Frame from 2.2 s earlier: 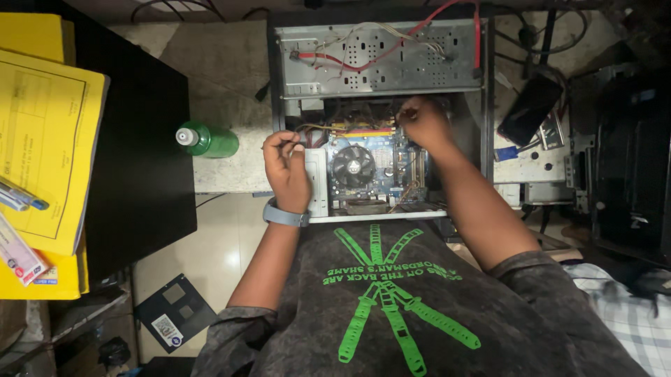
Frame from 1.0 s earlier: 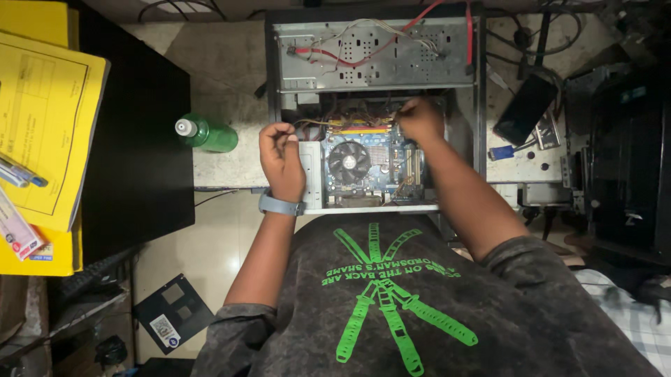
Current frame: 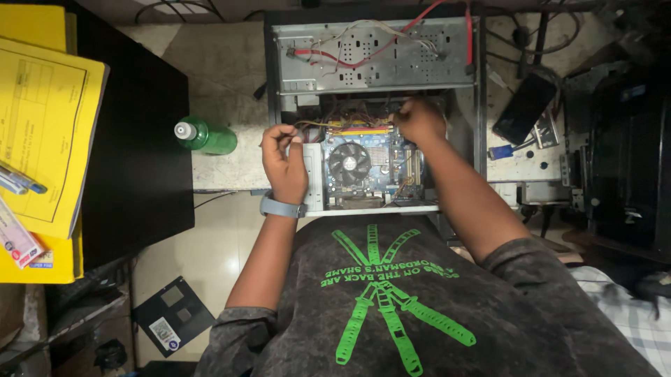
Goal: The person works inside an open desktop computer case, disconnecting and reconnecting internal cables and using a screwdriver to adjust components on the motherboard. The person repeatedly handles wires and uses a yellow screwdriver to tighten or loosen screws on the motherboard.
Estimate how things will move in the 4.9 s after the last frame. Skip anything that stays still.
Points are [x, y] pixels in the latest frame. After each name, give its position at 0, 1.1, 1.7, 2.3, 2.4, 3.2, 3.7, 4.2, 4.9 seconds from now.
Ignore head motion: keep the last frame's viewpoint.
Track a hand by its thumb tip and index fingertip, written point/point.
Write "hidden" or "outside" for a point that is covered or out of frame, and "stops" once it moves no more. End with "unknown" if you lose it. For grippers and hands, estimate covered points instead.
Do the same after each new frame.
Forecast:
yellow screwdriver: hidden hidden hidden [468, 125] [468, 125] [483, 125] [523, 153] [500, 162] [561, 166]
left hand: [298, 139]/[291, 127] [374, 132]/[370, 115] [325, 138]/[325, 124] [318, 169]/[306, 158] [319, 169]/[306, 158] [391, 175]/[388, 176] [407, 184]/[416, 180] [395, 152]/[394, 150] [400, 156]/[398, 155]
right hand: [393, 120]/[405, 119] [443, 196]/[446, 194] [463, 185]/[458, 185] [463, 145]/[470, 145] [463, 151]/[466, 147] [480, 135]/[487, 133] [519, 167]/[511, 172] [494, 181]/[486, 187] [530, 189]/[528, 191]

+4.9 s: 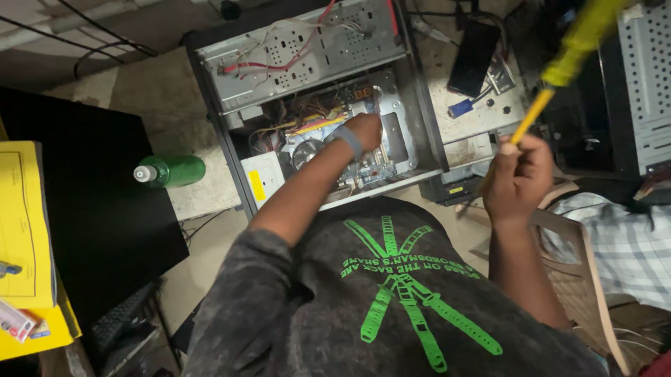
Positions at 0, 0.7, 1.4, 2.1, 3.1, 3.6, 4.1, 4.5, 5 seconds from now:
yellow screwdriver: [533, 113] [417, 165] [451, 187] [419, 155] [420, 155] [426, 153] [441, 156] [424, 151] [416, 109]
thin yellow and black power cable: hidden [346, 179] [376, 126] [358, 158] [355, 161] [357, 166] [353, 183] [343, 191] [342, 192]
left hand: [374, 136]/[372, 135] [330, 172]/[335, 169] [364, 135]/[371, 123] [349, 141]/[360, 134] [333, 152]/[342, 147] [334, 153]/[342, 143] [344, 182]/[343, 180] [340, 195]/[331, 196] [338, 195]/[332, 191]
right hand: [508, 145]/[508, 146] [384, 150]/[396, 154] [424, 159]/[432, 170] [386, 156]/[395, 157] [385, 158]/[396, 160] [385, 156]/[398, 157] [406, 151]/[416, 161] [388, 155]/[388, 146] [379, 123]/[380, 128]

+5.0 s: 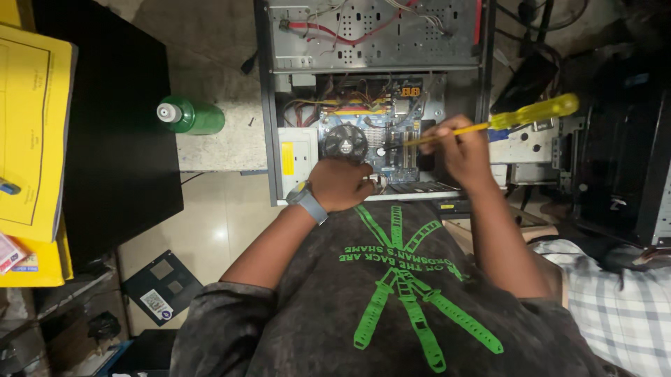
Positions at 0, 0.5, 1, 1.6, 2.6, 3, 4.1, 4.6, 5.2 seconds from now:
yellow screwdriver: [482, 127] [465, 121] [460, 122] [476, 119] [462, 121] [458, 122] [456, 189] stops
right hand: [440, 127]/[438, 133] [426, 125]/[429, 134] [423, 126]/[425, 134] [436, 119]/[434, 133] [423, 124]/[427, 133] [421, 124]/[424, 134] [413, 174]/[423, 174] [420, 174]/[412, 165] [420, 174]/[415, 171]

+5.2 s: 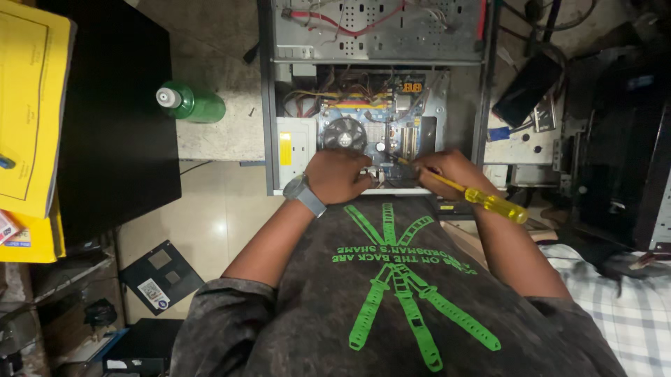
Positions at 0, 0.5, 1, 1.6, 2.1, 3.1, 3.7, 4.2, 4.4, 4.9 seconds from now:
yellow screwdriver: [459, 188] [470, 187] [459, 185] [458, 187] [452, 186] [417, 177] [411, 180] [412, 185] [414, 183] [433, 169]
thin yellow and black power cable: [374, 173] [375, 173] [376, 170] [377, 171] [376, 171] [355, 159] [354, 162] [357, 165] stops
left hand: [371, 180]/[367, 165] [372, 179]/[367, 166] [371, 178]/[367, 163] [370, 177]/[367, 163] [369, 176]/[365, 161] [333, 160]/[332, 155] [332, 161]/[332, 156] [332, 164]/[332, 159] [330, 161]/[333, 158] [353, 159]/[344, 149]
right hand: [419, 173]/[415, 170] [427, 166]/[419, 159] [419, 170]/[412, 162] [419, 171]/[414, 166] [418, 172]/[410, 163] [387, 162]/[384, 159] [385, 161]/[382, 162] [385, 164]/[385, 167] [386, 166]/[385, 166] [401, 144]/[392, 144]

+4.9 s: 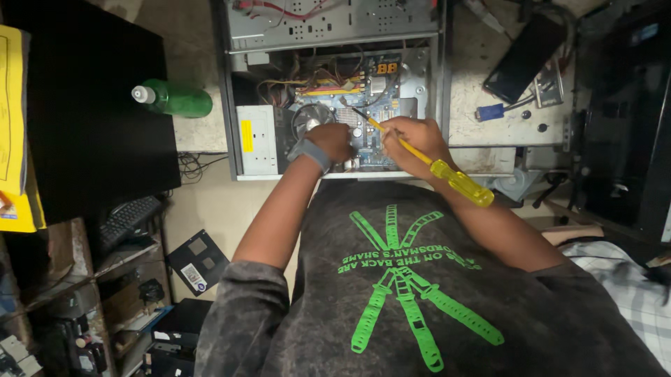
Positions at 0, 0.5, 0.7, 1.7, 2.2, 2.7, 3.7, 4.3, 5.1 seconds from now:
yellow screwdriver: [423, 157] [420, 158] [419, 158] [449, 161] [496, 127] [533, 118] [426, 152] [416, 159] [328, 116]
left hand: [351, 152]/[343, 143] [350, 155]/[345, 151] [352, 156]/[346, 148] [348, 143]/[346, 134] [314, 143]/[313, 139] [248, 150]/[252, 142] [266, 147]/[263, 139] [264, 147]/[259, 140] [319, 132]/[310, 90]
right hand: [387, 134]/[380, 135] [384, 129]/[377, 127] [383, 132]/[376, 126] [405, 126]/[393, 116] [477, 102]/[478, 94] [515, 84]/[522, 67] [389, 123]/[384, 136] [382, 125]/[378, 136] [328, 123]/[330, 116]

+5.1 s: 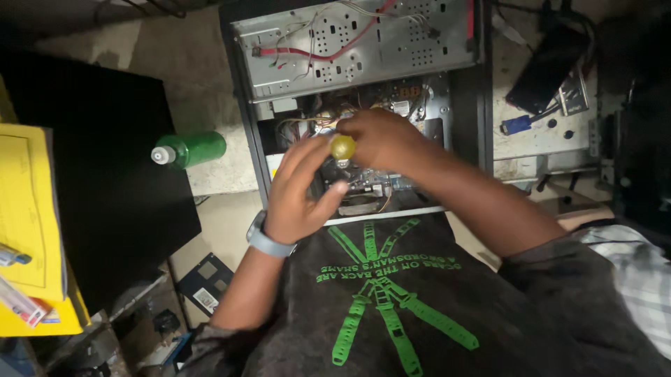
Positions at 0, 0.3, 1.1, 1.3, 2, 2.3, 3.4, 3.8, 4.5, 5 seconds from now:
yellow screwdriver: [342, 148] [339, 149] [322, 160] [317, 163] [307, 150] [301, 144] [208, 176] [378, 208] [522, 137] [465, 116]
left hand: [339, 179]/[327, 142] [361, 156]/[348, 137] [327, 143]/[313, 128] [328, 147]/[317, 127] [343, 153]/[331, 150] [317, 149]/[305, 140] [194, 177]/[176, 172] [391, 265]/[396, 259] [380, 183]/[378, 157] [330, 157]/[313, 141]
right hand: [342, 156]/[343, 146] [353, 164]/[348, 144] [278, 172]/[307, 171] [285, 176]/[336, 170] [312, 191]/[364, 169] [390, 109]/[370, 88] [450, 115]/[465, 117] [406, 184]/[407, 180] [516, 148]/[510, 142] [462, 117]/[470, 119]

